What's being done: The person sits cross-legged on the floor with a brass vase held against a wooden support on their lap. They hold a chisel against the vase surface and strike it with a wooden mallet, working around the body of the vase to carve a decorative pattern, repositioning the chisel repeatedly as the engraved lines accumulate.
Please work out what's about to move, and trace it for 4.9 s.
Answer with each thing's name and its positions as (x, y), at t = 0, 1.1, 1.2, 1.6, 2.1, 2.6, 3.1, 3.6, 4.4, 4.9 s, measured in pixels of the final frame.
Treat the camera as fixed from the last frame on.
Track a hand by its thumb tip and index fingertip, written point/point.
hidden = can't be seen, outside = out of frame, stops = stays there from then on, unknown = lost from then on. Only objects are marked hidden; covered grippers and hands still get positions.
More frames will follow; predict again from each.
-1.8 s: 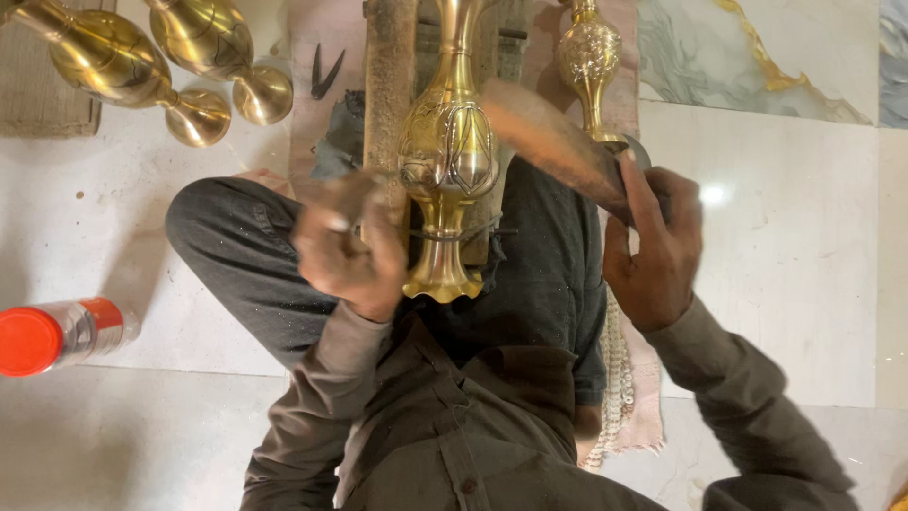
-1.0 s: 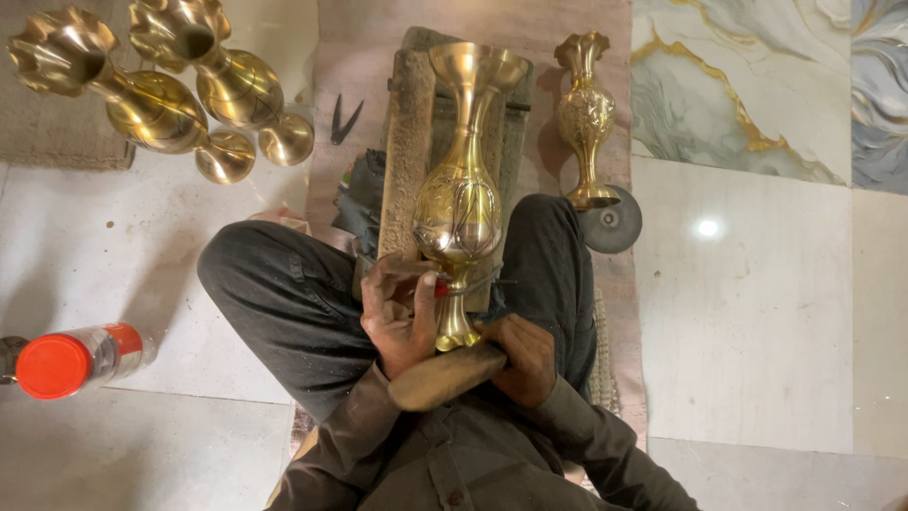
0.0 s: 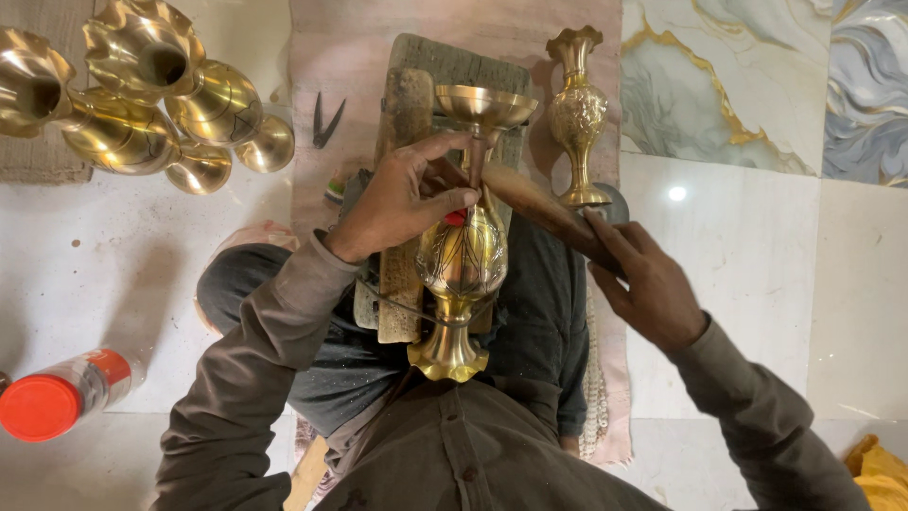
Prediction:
wooden mallet: (550, 213) (540, 120) (553, 80) (553, 110) (585, 89) (597, 110) (592, 109) (581, 119) (566, 130) (572, 129)
left hand: (471, 201)/(477, 139) (482, 177)/(485, 116) (481, 177)/(486, 115) (481, 177)/(488, 115) (486, 176)/(500, 115) (487, 178)/(501, 118) (490, 181)/(503, 115) (491, 175)/(501, 113) (495, 179)/(509, 115) (493, 182)/(510, 122)
right hand: (595, 268)/(596, 208) (598, 167)/(576, 109) (589, 160)/(580, 93) (598, 168)/(585, 102) (606, 169)/(613, 98) (616, 166)/(617, 108) (626, 167)/(628, 101) (620, 176)/(614, 111) (622, 176)/(606, 124) (630, 174)/(614, 120)

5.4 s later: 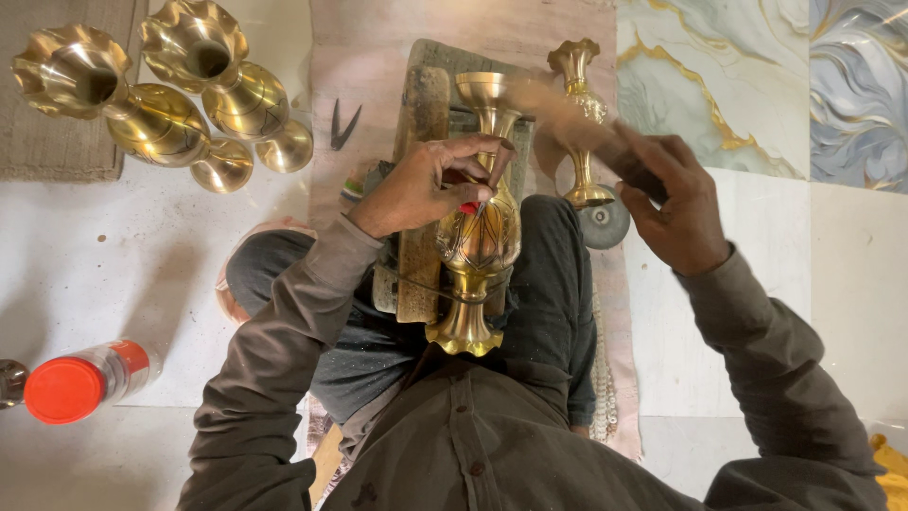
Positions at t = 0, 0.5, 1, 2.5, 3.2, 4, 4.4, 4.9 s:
wooden mallet: (585, 133) (614, 110) (623, 128) (604, 139) (622, 139) (595, 171) (588, 169) (584, 190)
small metal chisel: (494, 176) (497, 180) (497, 181) (496, 193) (494, 199) (495, 202) (479, 195) (485, 155)
left hand: (495, 194)/(514, 138) (499, 197)/(515, 136) (497, 199)/(515, 141) (494, 209)/(517, 155) (493, 213)/(519, 163) (491, 217)/(514, 177) (483, 207)/(499, 154) (494, 167)/(490, 107)
right hand: (625, 189)/(623, 127) (619, 189)/(635, 123) (629, 186)/(641, 130) (634, 196)/(641, 134) (641, 197)/(653, 129) (641, 198)/(617, 170) (657, 206)/(642, 152) (631, 229)/(614, 180)

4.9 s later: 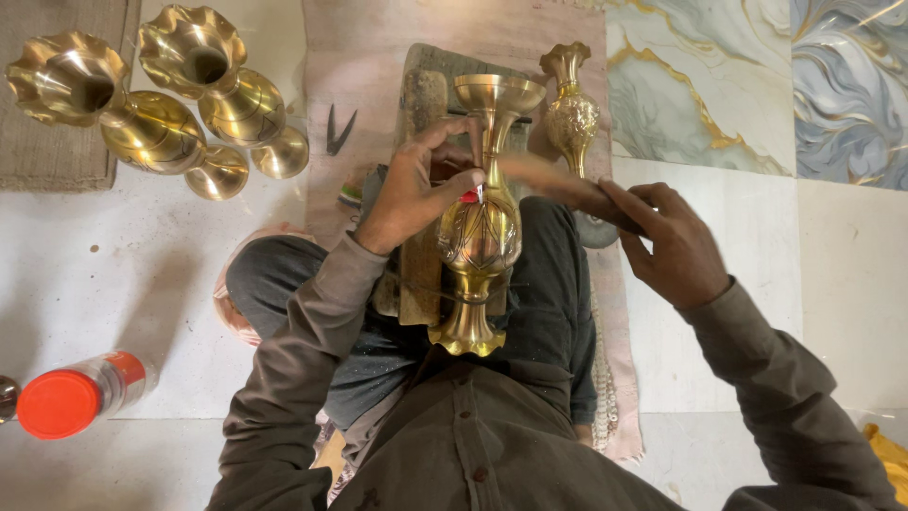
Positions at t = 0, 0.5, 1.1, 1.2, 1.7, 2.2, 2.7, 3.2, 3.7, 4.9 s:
wooden mallet: (576, 192) (585, 192) (549, 111) (548, 91) (543, 69) (537, 82) (526, 97) (522, 84) (529, 66) (513, 114)
small metal chisel: (478, 159) (478, 159) (474, 157) (473, 155) (471, 156) (467, 156) (465, 158) (463, 161) (463, 164) (458, 171)
left hand: (488, 171)/(482, 111) (485, 178)/(485, 126) (481, 173)/(480, 117) (482, 174)/(481, 117) (477, 174)/(473, 119) (474, 175)/(466, 117) (468, 176)/(459, 124) (464, 179)/(458, 126) (464, 182)/(457, 130) (458, 187)/(450, 134)
right hand: (624, 229)/(606, 182) (662, 199)/(617, 170) (623, 138)/(579, 89) (612, 137)/(582, 74) (599, 120)/(582, 53) (602, 119)/(570, 65) (603, 116)/(557, 72) (594, 115)/(560, 60) (577, 121)/(567, 56) (596, 123)/(551, 91)

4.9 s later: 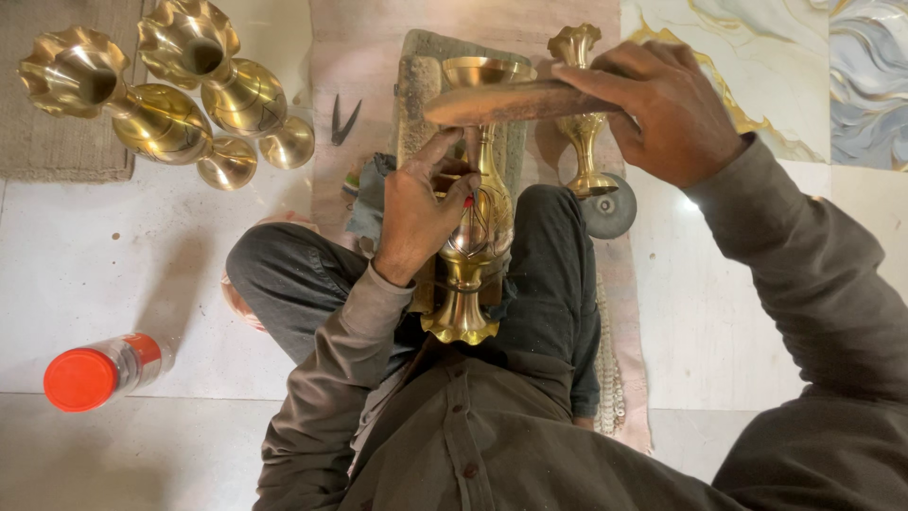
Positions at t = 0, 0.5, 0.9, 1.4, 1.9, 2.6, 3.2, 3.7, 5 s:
wooden mallet: (528, 101) (530, 104) (531, 102) (527, 108) (526, 110) (529, 115) (526, 110) (534, 135) (570, 203)
small metal chisel: (472, 160) (473, 167) (472, 167) (471, 169) (472, 174) (473, 180) (475, 187) (477, 193) (486, 167)
left hand: (472, 177)/(463, 123) (473, 182)/(467, 129) (475, 186)/(466, 132) (470, 189)/(464, 134) (470, 191)/(461, 138) (473, 197)/(462, 145) (475, 205)/(464, 154) (479, 210)/(467, 157) (488, 186)/(497, 125)
right hand: (616, 109)/(567, 76) (615, 104)/(566, 73) (601, 113)/(557, 79) (614, 106)/(562, 76) (627, 107)/(570, 79) (622, 110)/(568, 82) (609, 123)/(572, 79) (622, 121)/(573, 106) (616, 238)/(604, 190)

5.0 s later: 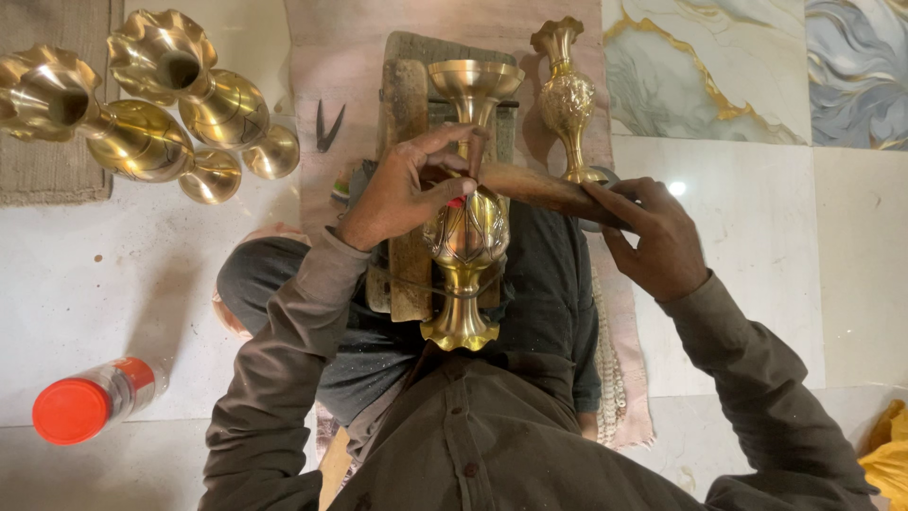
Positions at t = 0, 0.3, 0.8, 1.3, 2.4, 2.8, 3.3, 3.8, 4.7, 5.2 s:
wooden mallet: (559, 196) (567, 178) (578, 143) (599, 129) (591, 150) (580, 157) (587, 155) (600, 147) (570, 148) (564, 150)
small metal chisel: (474, 165) (478, 167) (488, 169) (495, 169) (502, 175) (502, 177) stops
left hand: (477, 183)/(482, 121) (477, 187)/(484, 129) (480, 190)/(493, 134) (487, 191)/(505, 131) (495, 198)/(515, 139) (494, 198)/(517, 138) (493, 202)/(514, 142) (493, 202)/(516, 145) stops
right hand: (606, 228)/(592, 181) (612, 216)/(598, 167) (627, 183)/(620, 125) (625, 189)/(632, 128) (634, 194)/(632, 140) (629, 199)/(616, 149) (634, 200)/(627, 147) (634, 202)/(642, 148) (635, 192)/(619, 149) (626, 189)/(607, 145)

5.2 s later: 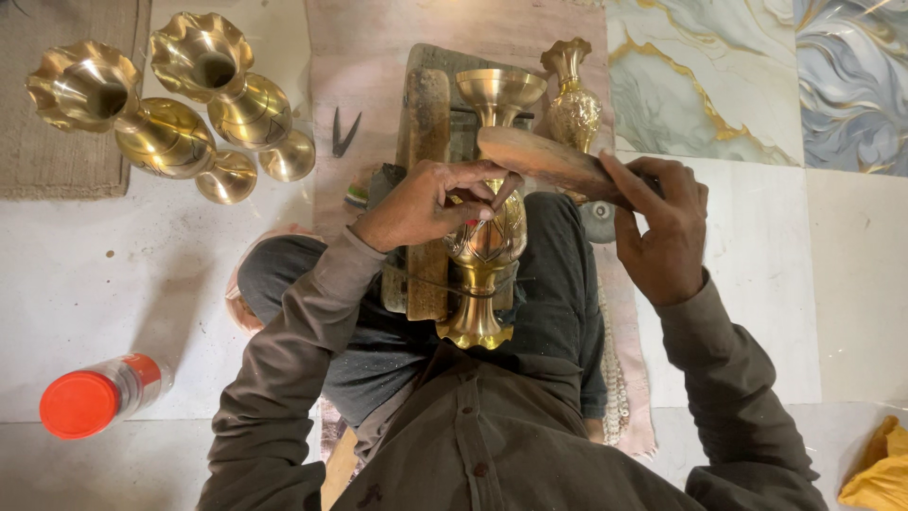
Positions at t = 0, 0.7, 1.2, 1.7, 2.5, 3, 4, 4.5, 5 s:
wooden mallet: (565, 166) (552, 174) (561, 169) (563, 166) (558, 177) (555, 175) (534, 108) (524, 112) (515, 112)
small metal chisel: (501, 196) (497, 201) (497, 201) (495, 202) (489, 199) (483, 171) (480, 165) (475, 166) (468, 169)
left hand: (496, 216)/(519, 163) (490, 220)/(516, 170) (491, 218)/(510, 175) (490, 220)/(513, 170) (484, 212)/(502, 170) (489, 188)/(486, 141) (484, 187)/(477, 131) (478, 186)/(468, 136) (472, 189)/(462, 138)
right hand: (625, 206)/(607, 162) (615, 214)/(593, 169) (623, 209)/(606, 166) (620, 205)/(609, 155) (625, 214)/(604, 165) (609, 206)/(590, 163) (608, 136)/(561, 85) (609, 125)/(552, 86) (608, 124)/(549, 83)

